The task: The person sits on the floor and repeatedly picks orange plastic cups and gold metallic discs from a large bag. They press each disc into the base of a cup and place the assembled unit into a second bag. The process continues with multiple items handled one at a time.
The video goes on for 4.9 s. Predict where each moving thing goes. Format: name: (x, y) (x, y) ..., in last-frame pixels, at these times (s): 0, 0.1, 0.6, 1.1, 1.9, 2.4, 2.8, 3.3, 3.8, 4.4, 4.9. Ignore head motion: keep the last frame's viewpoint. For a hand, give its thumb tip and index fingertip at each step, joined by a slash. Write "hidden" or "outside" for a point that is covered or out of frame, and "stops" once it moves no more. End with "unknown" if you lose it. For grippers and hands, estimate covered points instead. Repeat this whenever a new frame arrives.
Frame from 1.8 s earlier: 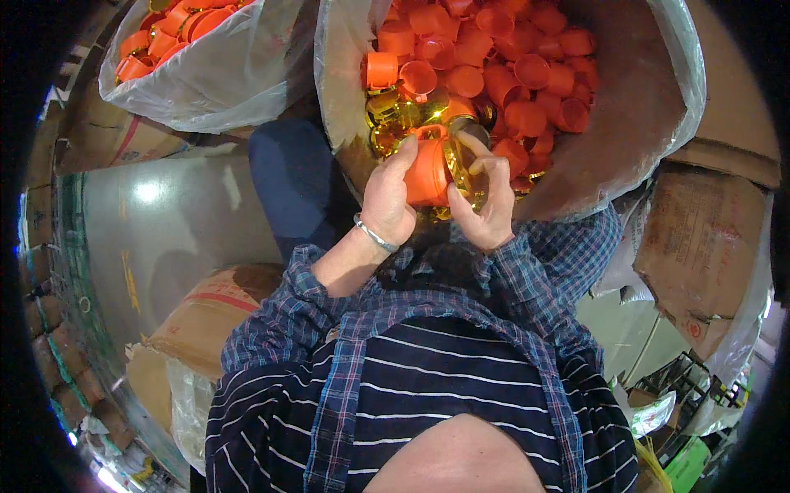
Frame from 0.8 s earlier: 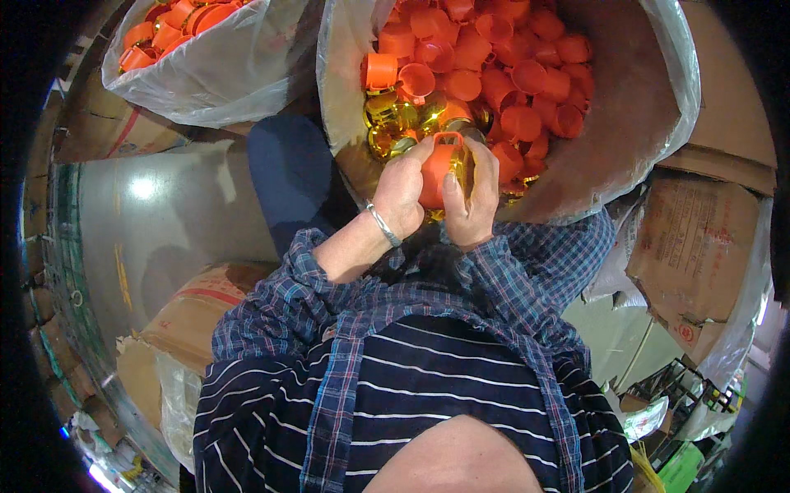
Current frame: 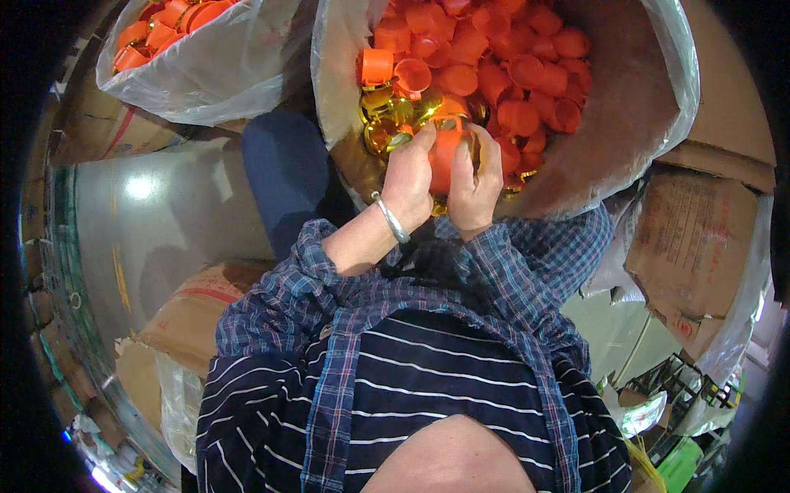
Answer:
orange plastic cup: (446, 158) (443, 158) (441, 161) (452, 156) (451, 151) (423, 156) hidden hidden hidden hidden hidden
gold metal disc: (473, 154) (470, 152) (462, 159) hidden hidden (445, 159) hidden hidden hidden hidden hidden
orange plastic cup: (517, 117) (517, 117) (517, 117) (517, 117) (517, 117) (517, 117) (518, 117) (468, 125) (397, 138) (413, 167) (410, 173)
left hand: (422, 125)/(446, 129) (426, 125)/(445, 135) (424, 120)/(446, 127) (437, 132)/(451, 143) (431, 131)/(448, 136) (398, 118)/(422, 127) unknown
right hand: (461, 145)/(473, 127) (462, 144)/(470, 127) (455, 155)/(471, 127) (480, 145)/(465, 134) (472, 144)/(467, 131) (430, 171)/(453, 133) (516, 111)/(527, 113) (481, 125)/(487, 119) (426, 166)/(423, 146) (454, 138)/(450, 125) (431, 185)/(452, 130)

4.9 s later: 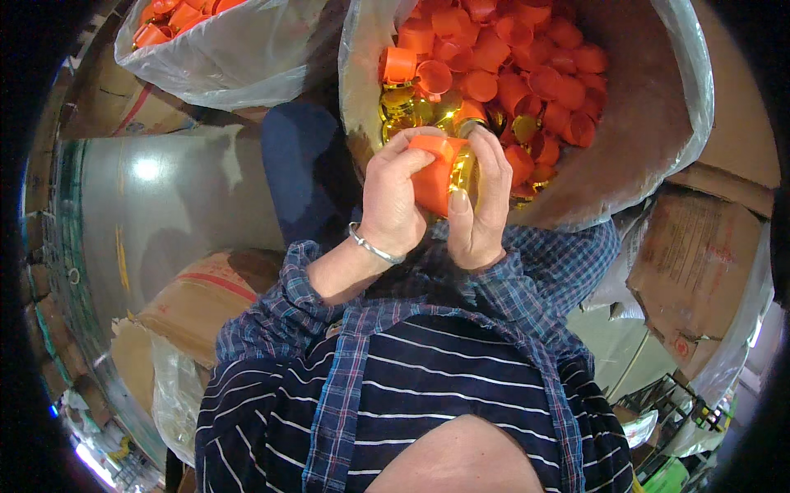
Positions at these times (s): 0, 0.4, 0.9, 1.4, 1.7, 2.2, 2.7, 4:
orange plastic cup: (434, 174) (457, 157) (438, 169) (448, 163) (455, 156) (444, 156) hidden hidden
gold metal disc: (463, 174) (486, 152) (459, 171) (470, 158) (476, 156) (468, 160) hidden hidden
orange plastic cup: (520, 165) (520, 165) (520, 165) (520, 165) (520, 165) (520, 165) (520, 165) (479, 155)
gold metal disc: (525, 129) (525, 129) (525, 129) (525, 129) (525, 129) (525, 129) (527, 112) (516, 161)
left hand: (425, 151)/(437, 133) (465, 171)/(466, 140) (433, 134)/(453, 142) (432, 117)/(453, 125) (433, 116)/(458, 125) (429, 114)/(449, 124) unknown
right hand: (452, 188)/(476, 135) (498, 153)/(480, 127) (446, 176)/(469, 137) (463, 151)/(472, 126) (488, 142)/(483, 133) (441, 162)/(478, 127) (508, 126)/(524, 128) (502, 167)/(524, 124)

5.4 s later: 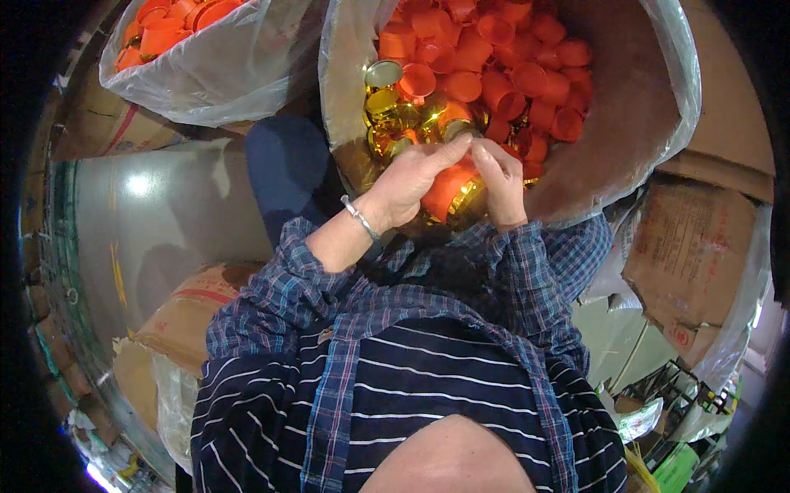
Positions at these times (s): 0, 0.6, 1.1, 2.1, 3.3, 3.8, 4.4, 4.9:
orange plastic cup: (447, 189) (471, 187) (446, 177) hidden hidden hidden hidden hidden
gold metal disc: (467, 203) (486, 208) (473, 187) hidden hidden hidden hidden hidden
orange plastic cup: hidden hidden hidden hidden (462, 144) (431, 125) (425, 115) (417, 134)
gold metal disc: hidden hidden hidden hidden hidden hidden (518, 116) (467, 182)
left hand: (458, 136)/(472, 147) (488, 225)/(466, 165) (455, 175)/(456, 161) unknown
right hand: (482, 145)/(465, 142) (499, 150)/(478, 152) (508, 154)/(480, 148) (491, 134)/(496, 129) (464, 154)/(473, 140) (509, 125)/(519, 127) (515, 127)/(523, 127) (484, 171)/(483, 170)

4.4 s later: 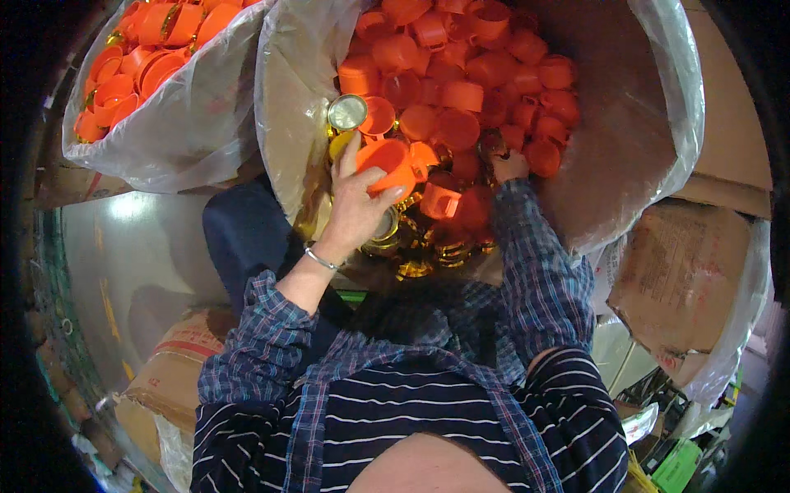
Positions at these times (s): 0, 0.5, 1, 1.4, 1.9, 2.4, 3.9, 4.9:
orange plastic cup: (385, 170) (373, 200) (390, 260) (391, 250) (394, 248) (396, 246) (408, 249) (415, 266)
gold metal disc: (494, 145) (436, 231) (418, 261) (417, 253) (417, 261) (423, 260) (447, 259) (444, 279)
left hand: (397, 193)/(388, 177) (347, 184)/(364, 172) (365, 224)/(391, 212) (380, 245)/(393, 230) (374, 209)/(396, 204) (420, 291)/(383, 221) (399, 261)/(415, 246) (404, 271)/(426, 258)
right hand: (491, 158)/(500, 157) (454, 221)/(454, 217) (401, 286)/(422, 228) (425, 248)/(418, 206) (417, 229)/(421, 205) (443, 217)/(426, 219) (409, 283)/(437, 217) (414, 303)/(451, 236)

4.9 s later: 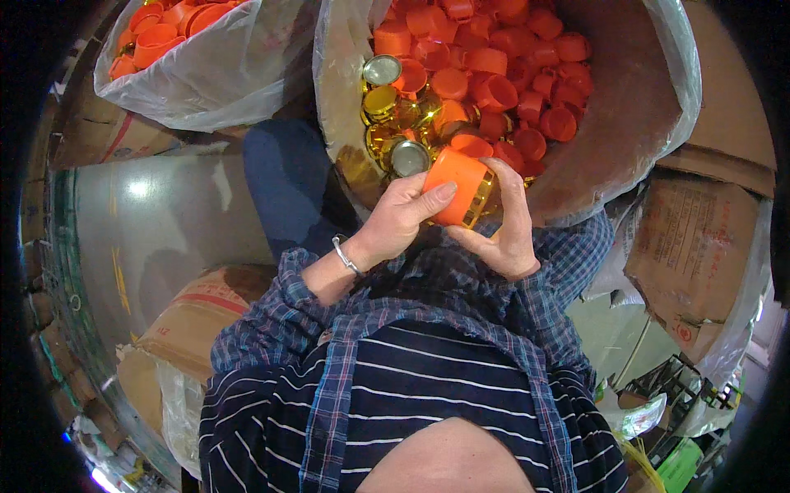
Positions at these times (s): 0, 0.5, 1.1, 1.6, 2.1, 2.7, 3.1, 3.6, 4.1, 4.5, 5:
orange plastic cup: (456, 187) (450, 189) (449, 195) (454, 195) (462, 196) (446, 197) (441, 205) (505, 156) (560, 118) stops
gold metal disc: (483, 200) (468, 205) (467, 210) (473, 210) (483, 210) (466, 209) (459, 219) (521, 167) (541, 114) stops
orange plastic cup: (495, 94) (495, 94) (495, 94) (495, 94) (495, 94) (495, 94) (495, 94) (495, 94) (495, 95) (440, 172) (407, 169)
left hand: (448, 184)/(465, 181) (441, 158)/(459, 164) (449, 179)/(462, 176) (452, 194)/(466, 183) (453, 199)/(465, 191) (438, 183)/(450, 179) (443, 200)/(451, 193) (423, 185)/(428, 188) (431, 190)/(435, 193) (410, 147)/(422, 146) (383, 148)/(394, 146)
right hand: (451, 229)/(488, 161) (441, 228)/(482, 168) (442, 228)/(483, 175) (444, 228)/(487, 176) (448, 230)/(494, 178) (444, 233)/(483, 183) (442, 240)/(478, 191) (503, 175)/(537, 145) (479, 119)/(489, 114) (481, 144)/(468, 145) (458, 178)/(468, 179)

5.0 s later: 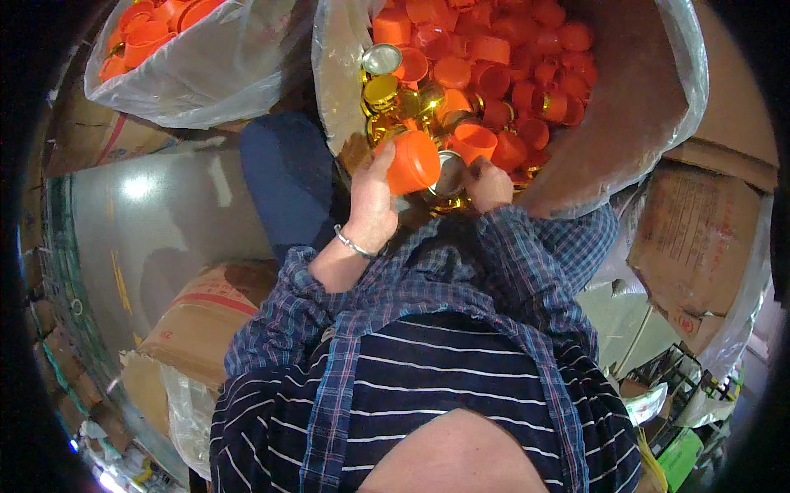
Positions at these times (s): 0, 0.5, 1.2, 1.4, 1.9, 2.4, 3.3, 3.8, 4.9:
orange plastic cup: (411, 161) (428, 184) (435, 192) (450, 185) (456, 193) (445, 198) (446, 210) (459, 199) hidden
gold metal disc: (447, 174) (461, 182) (457, 201) (464, 220) (468, 217) (459, 222) (464, 231) (484, 214) hidden
left hand: (386, 140)/(397, 138) (407, 155)/(429, 148) (419, 151)/(444, 156) (462, 201)/(463, 171) (474, 235)/(447, 176) (465, 235)/(441, 174) (466, 245)/(448, 185) (464, 198)/(466, 184) (135, 7)/outside
right hand: (461, 169)/(471, 169) (439, 195)/(467, 153) (439, 184)/(448, 148) (474, 158)/(457, 151) (493, 159)/(466, 159) (470, 164)/(456, 158) (468, 169)/(454, 173) (493, 145)/(458, 160) (467, 153)/(480, 144)

